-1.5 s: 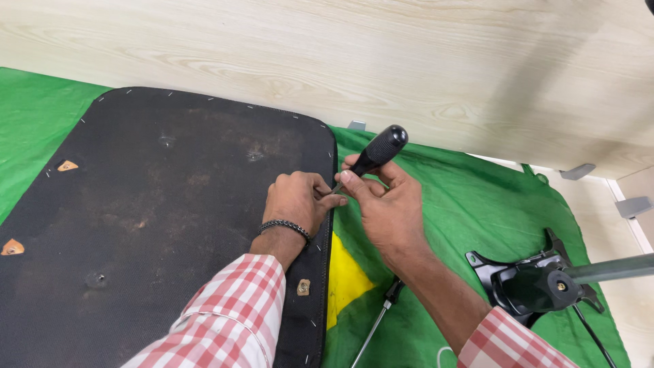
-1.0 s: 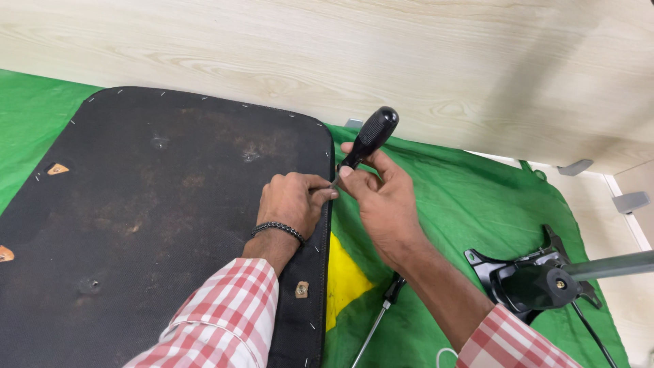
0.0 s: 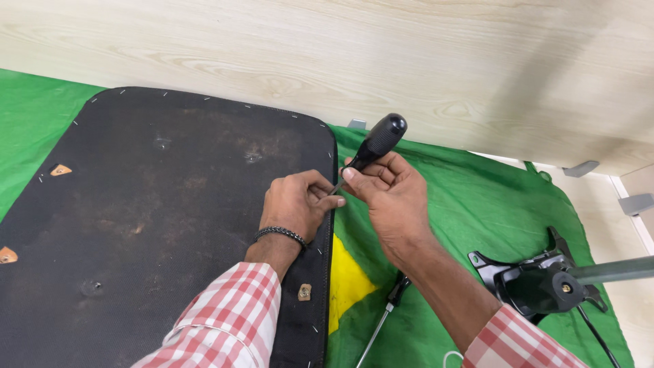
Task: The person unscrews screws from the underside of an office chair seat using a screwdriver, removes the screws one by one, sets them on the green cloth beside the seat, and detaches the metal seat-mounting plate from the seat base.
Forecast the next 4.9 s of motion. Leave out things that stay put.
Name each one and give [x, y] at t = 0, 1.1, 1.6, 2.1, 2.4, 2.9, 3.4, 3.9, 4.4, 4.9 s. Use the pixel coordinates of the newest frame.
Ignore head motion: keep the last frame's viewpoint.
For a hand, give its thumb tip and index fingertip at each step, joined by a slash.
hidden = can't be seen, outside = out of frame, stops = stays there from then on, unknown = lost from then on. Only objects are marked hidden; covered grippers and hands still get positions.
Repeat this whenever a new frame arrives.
right hand: [349, 171]/[357, 158] [347, 169]/[347, 151] [353, 166]/[356, 150] [348, 170]/[347, 154] [353, 169]/[354, 150] [352, 161]/[353, 147] [344, 162]/[345, 146] [353, 163]/[353, 145] [352, 164]/[349, 148] [339, 168]/[352, 152]

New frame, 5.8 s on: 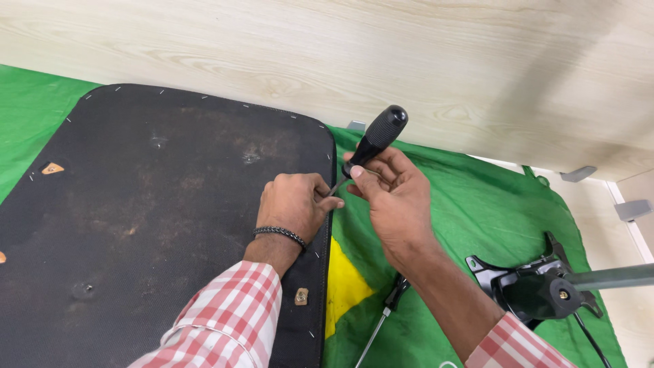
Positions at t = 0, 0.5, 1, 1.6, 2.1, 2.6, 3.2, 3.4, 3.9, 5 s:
black-handled screwdriver: [362, 154] [374, 163] [371, 158] [366, 154] [376, 167] [367, 158] [364, 161] [364, 156] [369, 156] [358, 155]

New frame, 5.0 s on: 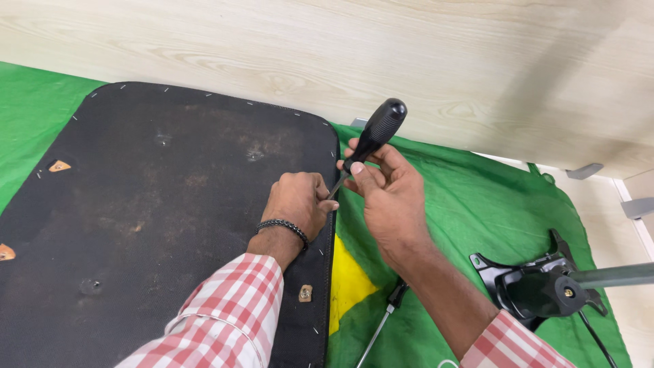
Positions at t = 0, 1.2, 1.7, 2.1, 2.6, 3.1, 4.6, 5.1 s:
black-handled screwdriver: [361, 151] [371, 150] [366, 157] [368, 158] [357, 150] [362, 151] [375, 153] [375, 152]
left hand: [335, 208]/[323, 206] [328, 218]/[328, 204] [329, 213]/[327, 200] [327, 220]/[329, 201] [329, 216]/[323, 202] stops
right hand: [354, 165]/[352, 143] [360, 167]/[360, 132] [338, 171]/[347, 151] [344, 166]/[353, 154] [351, 166]/[358, 137] [351, 161]/[357, 142] [358, 159]/[374, 133] [361, 162]/[364, 139]

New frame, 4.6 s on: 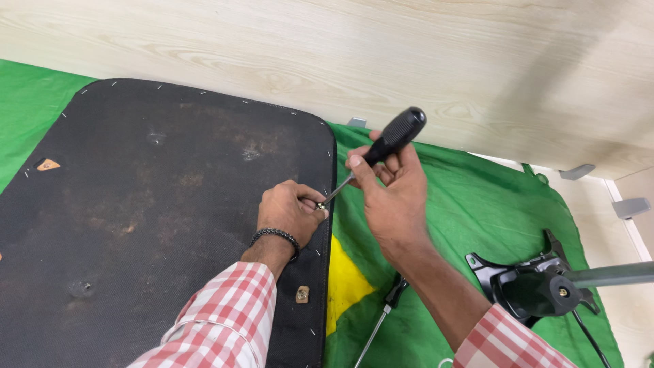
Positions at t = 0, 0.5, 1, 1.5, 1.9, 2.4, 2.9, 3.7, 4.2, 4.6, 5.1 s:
black-handled screwdriver: [373, 155] [373, 155] [374, 153] [365, 153] [369, 158] [400, 190] [360, 243] [263, 287] [154, 306] outside outside
brass-coloured screw: [320, 206] [318, 205] [319, 207] [318, 208] [314, 208] [305, 215] [284, 235] [228, 257] [93, 273] outside hidden
left hand: [323, 215]/[320, 205] [323, 216]/[318, 204] [325, 217]/[319, 204] [326, 217]/[320, 208] [326, 215]/[315, 209] [316, 216]/[310, 210] [291, 231]/[289, 222] [238, 255]/[238, 250] [125, 269]/[126, 265] outside outside
right hand: [356, 162]/[372, 135] [359, 165]/[362, 141] [365, 163]/[371, 142] [360, 166]/[366, 132] [358, 170]/[362, 139] [400, 182]/[404, 181] [359, 230]/[357, 233] [255, 281]/[250, 285] [141, 291]/[136, 308] outside outside

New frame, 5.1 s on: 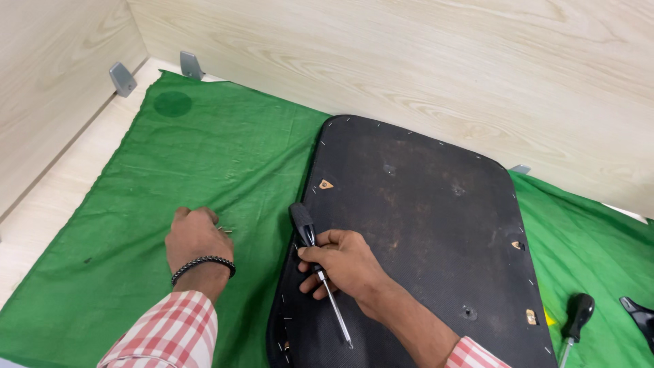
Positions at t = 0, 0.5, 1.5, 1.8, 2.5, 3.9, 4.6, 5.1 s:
black-handled screwdriver: [315, 260] [356, 267] [565, 315] [626, 321] [632, 333] [604, 301] [621, 306] [620, 305]
left hand: [216, 233]/[213, 222] [264, 209]/[261, 199] [524, 308]/[521, 306] [537, 325]/[531, 318] [523, 315]/[520, 311] [538, 315]/[528, 305] [538, 315]/[522, 308] [537, 318]/[530, 304]
right hand: [304, 248]/[305, 254] [344, 255]/[341, 262] [564, 299]/[556, 307] [625, 312]/[615, 310] [608, 332]/[619, 319] [577, 310]/[586, 306] [597, 289]/[621, 335] [602, 307]/[621, 334]

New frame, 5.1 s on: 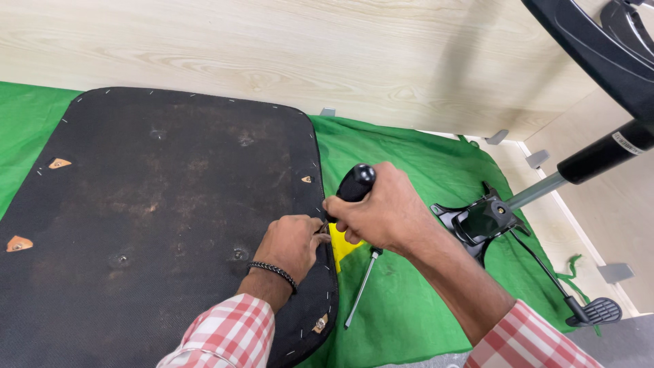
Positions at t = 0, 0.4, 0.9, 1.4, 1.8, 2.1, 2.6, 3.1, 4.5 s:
right hand: [331, 204]/[352, 223] [344, 218]/[345, 215] [320, 218]/[332, 212] [338, 217]/[332, 207] [338, 207]/[350, 201] [340, 208]/[340, 191] [342, 209]/[341, 193] [347, 208]/[351, 186] [342, 210]/[348, 193]

